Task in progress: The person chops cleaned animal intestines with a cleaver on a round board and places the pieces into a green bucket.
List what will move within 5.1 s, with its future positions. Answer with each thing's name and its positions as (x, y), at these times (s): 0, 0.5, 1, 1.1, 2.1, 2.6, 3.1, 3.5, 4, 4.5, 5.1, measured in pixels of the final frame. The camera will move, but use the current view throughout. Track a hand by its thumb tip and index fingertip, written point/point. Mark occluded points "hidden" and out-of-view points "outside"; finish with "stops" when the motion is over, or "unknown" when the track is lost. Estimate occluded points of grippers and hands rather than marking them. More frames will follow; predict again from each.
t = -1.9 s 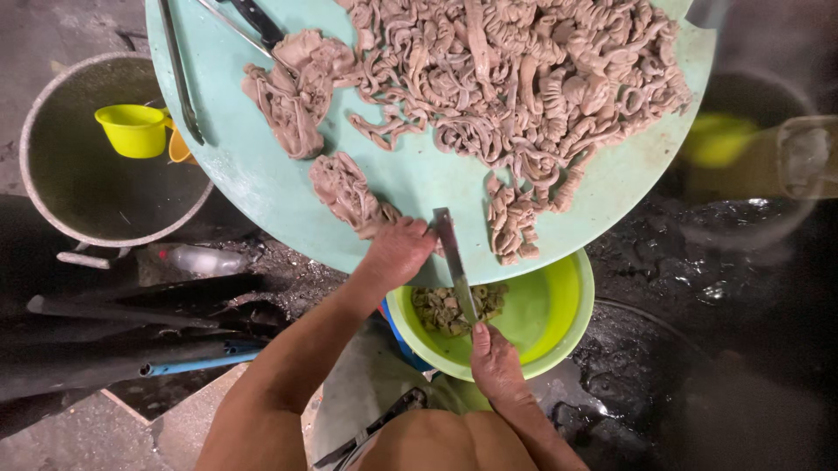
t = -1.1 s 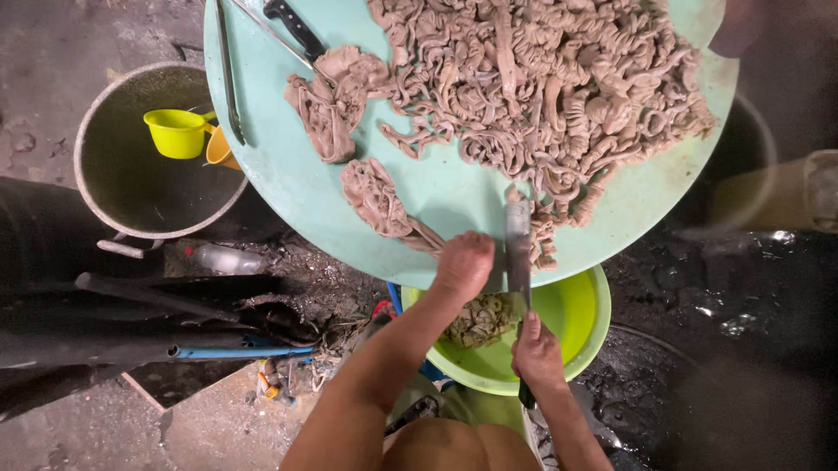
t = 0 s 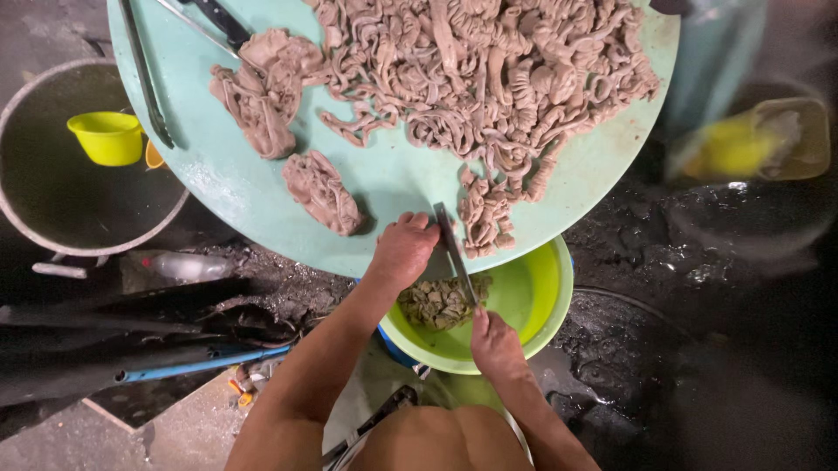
steel cleaver with black handle: (460, 266) (456, 240) (456, 275) (450, 261) (430, 201) (452, 245) (441, 262) (429, 223) (439, 270) (437, 248) (420, 236)
short bunch of intestine strands: (422, 228) (431, 231) (425, 233) (422, 232) (417, 225) (416, 226) (409, 229) (406, 226) (403, 237) (400, 241) (394, 244)
left hand: (424, 246)/(432, 240) (426, 245)/(433, 225) (425, 248)/(428, 245) (425, 248)/(429, 245) (416, 249)/(420, 243) (420, 237)/(416, 237) (416, 242)/(414, 225) (412, 242)/(411, 222) (404, 248)/(408, 237) (401, 267)/(394, 237) (391, 260)/(394, 249)
right hand: (480, 311)/(481, 320) (475, 281)/(474, 291) (479, 317)/(477, 323) (473, 303)/(471, 309) (457, 244)/(460, 254) (478, 298)/(476, 303) (468, 303)/(470, 310) (453, 260)/(455, 279) (467, 309)/(466, 313) (465, 295)/(463, 298) (448, 283)/(448, 286)

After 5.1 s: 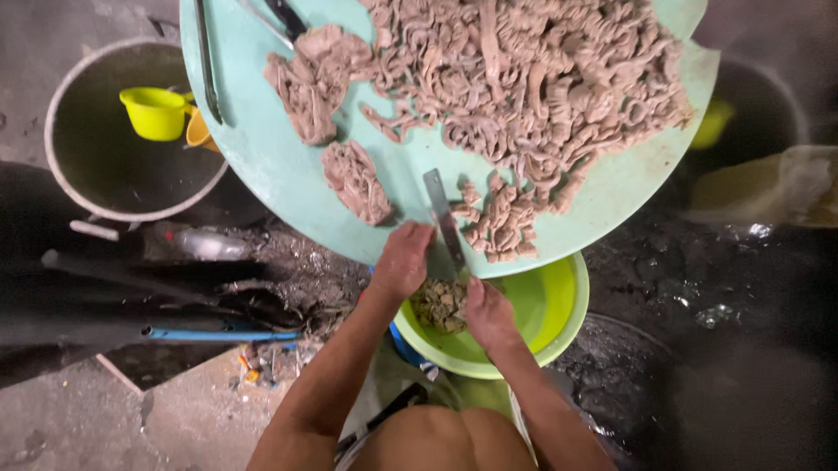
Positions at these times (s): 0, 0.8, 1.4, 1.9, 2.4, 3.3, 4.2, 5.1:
steel cleaver with black handle: (449, 233) (473, 281) (533, 277) (543, 303) (558, 304) (519, 263) (549, 175) (561, 229)
heap of chopped intestine pieces: (501, 222) (501, 222) (509, 248) (484, 278) hidden hidden hidden hidden
long ruffled intestine strand: hidden hidden hidden hidden hidden (454, 210) (326, 41) (468, 214)
left hand: (422, 250)/(427, 240) (429, 227)/(432, 218) (509, 247)/(513, 233) (468, 291)/(478, 281) (499, 272)/(499, 269) (401, 243)/(395, 240) outside (440, 184)/(434, 183)
right hand: (472, 281)/(471, 285) (502, 324)/(497, 323) (556, 321)/(548, 333) (576, 348)/(562, 355) (580, 348)/(562, 375) (557, 303)/(548, 323) (578, 179)/(561, 195) (581, 265)/(559, 300)

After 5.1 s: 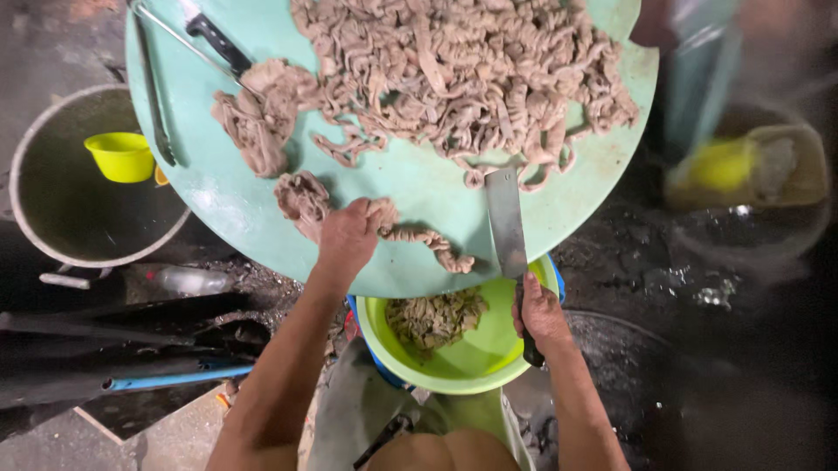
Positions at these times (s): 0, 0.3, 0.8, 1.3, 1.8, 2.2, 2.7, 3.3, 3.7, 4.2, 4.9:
steel cleaver with black handle: (509, 238) (516, 255) (514, 256) (467, 267) (471, 265) (461, 222) (455, 241) (456, 262) (439, 219) (441, 255) (436, 264)
long ruffled intestine strand: (412, 235) (454, 250) (421, 241) (409, 244) (398, 245) (396, 243) (392, 246) (389, 243) stops
left hand: (380, 209)/(374, 208) (437, 233)/(448, 226) (463, 272)/(486, 238) (447, 244)/(439, 228) (451, 236)/(447, 219) (436, 239)/(442, 222) (438, 237)/(436, 234) (431, 246)/(428, 233) (421, 248)/(424, 227) (419, 253)/(415, 245) (411, 252)/(409, 243)
right hand: (533, 272)/(517, 309) (536, 291)/(516, 320) (535, 293)/(516, 322) (493, 311)/(494, 323) (492, 304)/(496, 316) (481, 263)/(480, 278) (476, 285)/(479, 298) (483, 307)/(484, 318) (464, 259)/(465, 274) (464, 296)/(464, 303) (461, 305)/(461, 313)

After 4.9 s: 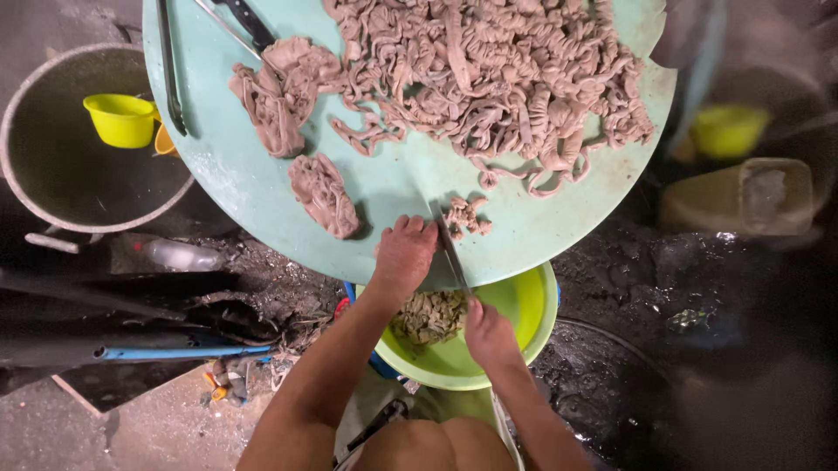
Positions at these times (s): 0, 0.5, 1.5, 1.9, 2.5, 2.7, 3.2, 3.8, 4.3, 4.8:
steel cleaver with black handle: (452, 256) (456, 268) (441, 273) (425, 230) (413, 229) (430, 232) (443, 263) (429, 236) (409, 239) (442, 265)
left hand: (431, 243)/(429, 234) (418, 259)/(418, 232) (407, 253)/(415, 240) (407, 253)/(412, 237) (406, 256)/(408, 242) (404, 241)/(408, 228) (412, 251)/(405, 222) (411, 262)/(403, 227) (396, 254)/(399, 244) (405, 249)/(393, 232)
right hand: (475, 299)/(473, 307) (481, 313)/(479, 320) (467, 315)/(470, 327) (452, 271)/(449, 278) (443, 269)/(445, 279) (454, 273)/(451, 279) (470, 315)/(469, 325) (456, 285)/(455, 292) (437, 276)/(442, 289) (471, 310)/(472, 325)

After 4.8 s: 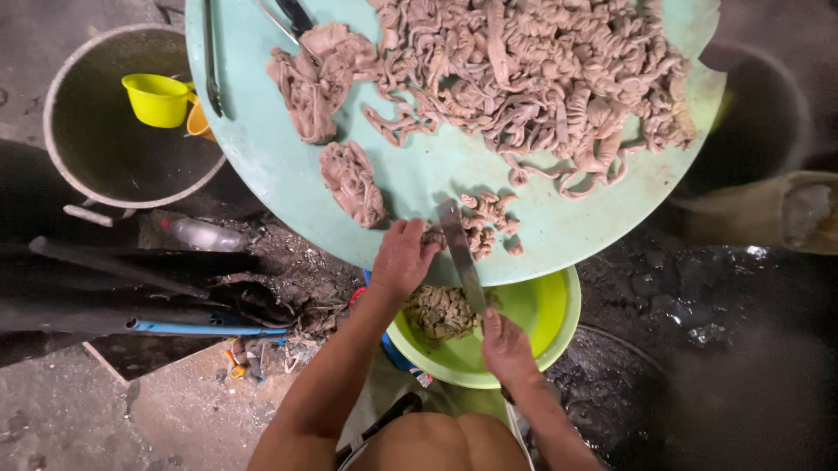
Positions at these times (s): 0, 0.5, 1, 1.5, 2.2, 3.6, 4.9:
steel cleaver with black handle: (465, 264) (428, 228) (446, 275) (453, 274) (522, 250) (508, 318) (618, 292)
left hand: (432, 245)/(421, 228) (415, 252)/(423, 239) (419, 248)/(424, 241) (420, 240)/(417, 226) (497, 223)/(497, 203) (491, 118)/(494, 111) (421, 374)/(419, 368)
right hand: (491, 312)/(490, 327) (456, 269)/(453, 282) (474, 320)/(472, 328) (482, 314)/(476, 323) (548, 292)/(544, 309) (538, 337)/(530, 347) (584, 329)/(577, 343)

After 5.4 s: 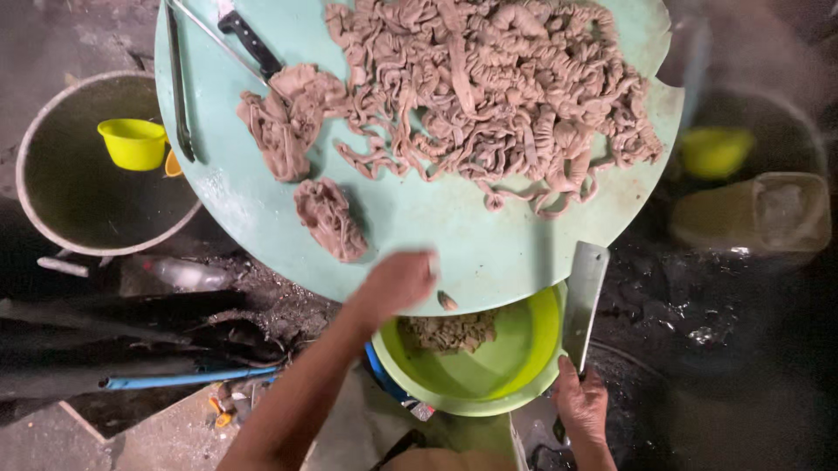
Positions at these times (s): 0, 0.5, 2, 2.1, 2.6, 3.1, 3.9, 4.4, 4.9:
steel cleaver with black handle: (580, 317) (559, 321) (542, 306) (540, 308) (540, 296) (507, 276) (511, 297) (494, 289) (483, 235)
thin intestine strand: hidden (424, 93) (463, 254) (458, 255) (486, 230) (477, 237) (473, 237) (468, 241) (468, 245)
left hand: (431, 278)/(432, 264) (425, 99)/(424, 90) (434, 308)/(435, 279) (432, 311)/(442, 297) (493, 248)/(486, 228) (480, 248)/(477, 238) (474, 251)/(475, 246) (465, 266)/(465, 244) (458, 261)/(469, 247)
right hand: (563, 360)/(562, 374) (543, 364)/(542, 372) (534, 350)/(531, 368) (535, 351)/(532, 368) (533, 340)/(530, 357) (511, 328)/(522, 334) (515, 345)/(525, 351) (500, 343)/(515, 353) (490, 287)/(503, 297)

